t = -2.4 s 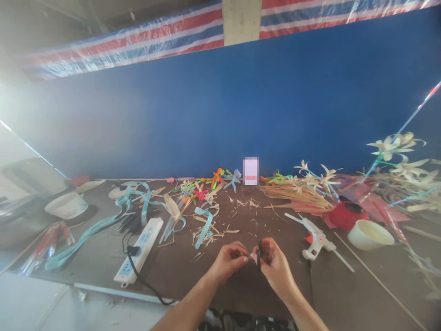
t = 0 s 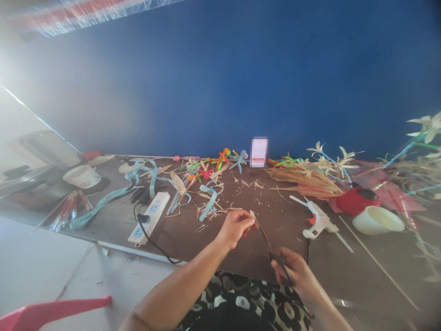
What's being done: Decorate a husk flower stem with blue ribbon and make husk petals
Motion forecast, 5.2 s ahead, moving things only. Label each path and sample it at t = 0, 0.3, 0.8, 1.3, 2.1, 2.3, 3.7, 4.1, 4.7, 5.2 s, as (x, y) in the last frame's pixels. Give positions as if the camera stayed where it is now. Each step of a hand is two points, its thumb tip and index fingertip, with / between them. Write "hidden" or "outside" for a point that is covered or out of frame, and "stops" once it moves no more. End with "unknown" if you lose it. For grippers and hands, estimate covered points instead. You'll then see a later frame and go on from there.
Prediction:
black-handled scissors: (272, 253) (273, 253) (271, 255) (273, 256) (313, 274) (326, 280) hidden (362, 262) stops
small husk petal: (254, 217) (253, 216) (254, 220) (255, 223) (255, 224) (256, 224) (240, 227) (251, 232) stops
thin husk stem piece: (235, 208) (235, 208) (235, 208) (235, 208) (235, 208) (235, 208) (235, 208) (235, 208) (235, 207) (248, 204)
left hand: (257, 220)/(254, 224) (257, 220)/(255, 225) (258, 223)/(256, 228) (258, 227)/(257, 230) (257, 227)/(255, 226) (258, 230)/(257, 221) (240, 231)/(239, 226) (253, 239)/(251, 232) (233, 208)/(233, 207) (247, 207)/(249, 207)

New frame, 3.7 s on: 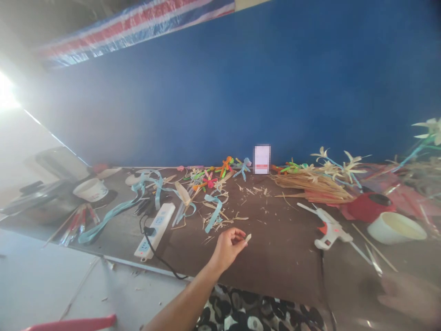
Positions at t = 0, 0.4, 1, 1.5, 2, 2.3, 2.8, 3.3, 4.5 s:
small husk petal: (248, 238) (259, 244) (258, 247) (260, 244) (260, 230) (263, 230) (265, 232) (264, 232) (264, 223)
thin husk stem piece: (241, 218) (241, 218) (242, 217) (255, 214) (259, 216) stops
left hand: (247, 242)/(246, 237) (262, 252)/(259, 244) (240, 218)/(239, 217) (254, 217)/(256, 217) (256, 219)/(256, 219) (260, 222)/(259, 222) unknown

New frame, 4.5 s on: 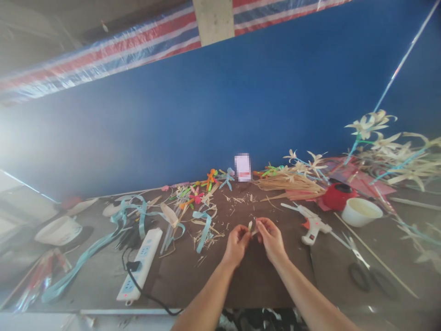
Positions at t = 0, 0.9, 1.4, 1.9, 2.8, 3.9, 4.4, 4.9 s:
small husk petal: (254, 233) (247, 229) (250, 226) (250, 225) (253, 226) (252, 227) (244, 224) (241, 228)
thin husk stem piece: (250, 227) (245, 225) (249, 225) (250, 225) (252, 228) (251, 229) (243, 225) (241, 229)
right hand: (260, 223)/(258, 222) (252, 230)/(252, 230) (251, 229)/(252, 230) (252, 229)/(252, 229) (253, 230)/(254, 227) (253, 233)/(253, 229) (316, 236)/(324, 237) (311, 231)/(319, 239)

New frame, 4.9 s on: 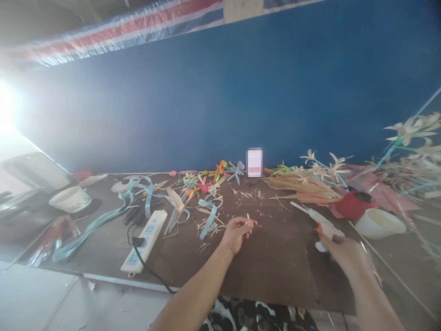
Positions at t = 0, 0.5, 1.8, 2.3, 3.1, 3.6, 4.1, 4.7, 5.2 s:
white hot glue gun: (327, 229) (326, 230) (295, 241) (294, 243) (296, 241) (330, 239) (327, 229) stops
small husk petal: (249, 220) (251, 218) (258, 223) (257, 226) (257, 227) (255, 223) (254, 225) (257, 225) (260, 224)
thin husk stem piece: (248, 221) (250, 219) (257, 225) (256, 226) (256, 226) (255, 222) (254, 223) (256, 223) (259, 224)
right hand: (320, 234)/(327, 242) (320, 238)/(320, 239) (295, 259)/(292, 246) (291, 261)/(290, 253) (294, 259)/(292, 254) (323, 248)/(321, 249) (323, 239)/(326, 235) (260, 230)/(259, 228) (261, 227)/(260, 229)

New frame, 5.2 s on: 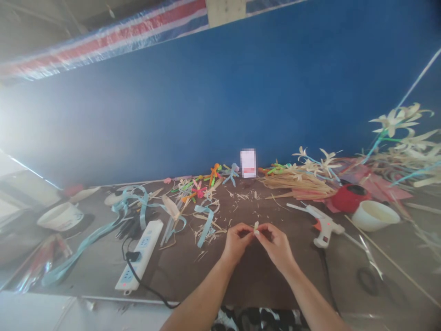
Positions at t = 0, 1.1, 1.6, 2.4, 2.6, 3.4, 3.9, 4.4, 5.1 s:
small husk petal: (256, 228) (248, 223) (252, 226) (255, 228) (256, 230) (257, 227) (257, 230) stops
right hand: (258, 231)/(257, 233) (253, 237)/(250, 233) (256, 236)/(251, 237) (255, 238)/(253, 242) (255, 240)/(254, 246) (260, 235)/(258, 233) stops

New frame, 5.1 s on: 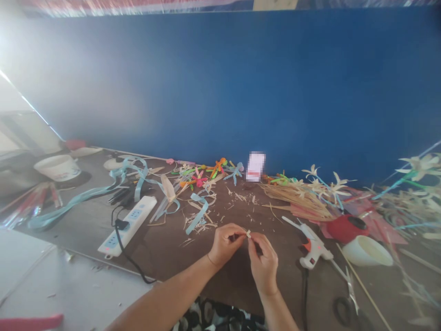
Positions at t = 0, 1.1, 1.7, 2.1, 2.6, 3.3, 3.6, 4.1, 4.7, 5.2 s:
small husk petal: (249, 234) (246, 233) (247, 233) (247, 231) (248, 229) (253, 241) (255, 242) (252, 236) (252, 234) (237, 217)
thin husk stem piece: (247, 235) (246, 233) (246, 233) (246, 231) (247, 231) (249, 234) (249, 235) (251, 237) (250, 236) (236, 219)
left hand: (245, 236)/(248, 235) (244, 235)/(247, 234) (244, 236)/(248, 235) (245, 235)/(249, 237) (246, 233)/(249, 236) (250, 241)/(254, 243) (251, 243)/(256, 244) (247, 237)/(253, 238) (248, 238)/(252, 239) (236, 223)/(239, 222)
right hand: (251, 241)/(248, 237) (251, 241)/(248, 239) (251, 241)/(247, 239) (251, 240)/(248, 237) (257, 237)/(253, 233) (257, 235)/(256, 240) (261, 234)/(257, 241) (253, 240)/(247, 248) (254, 240)/(246, 245) (246, 243)/(244, 251)

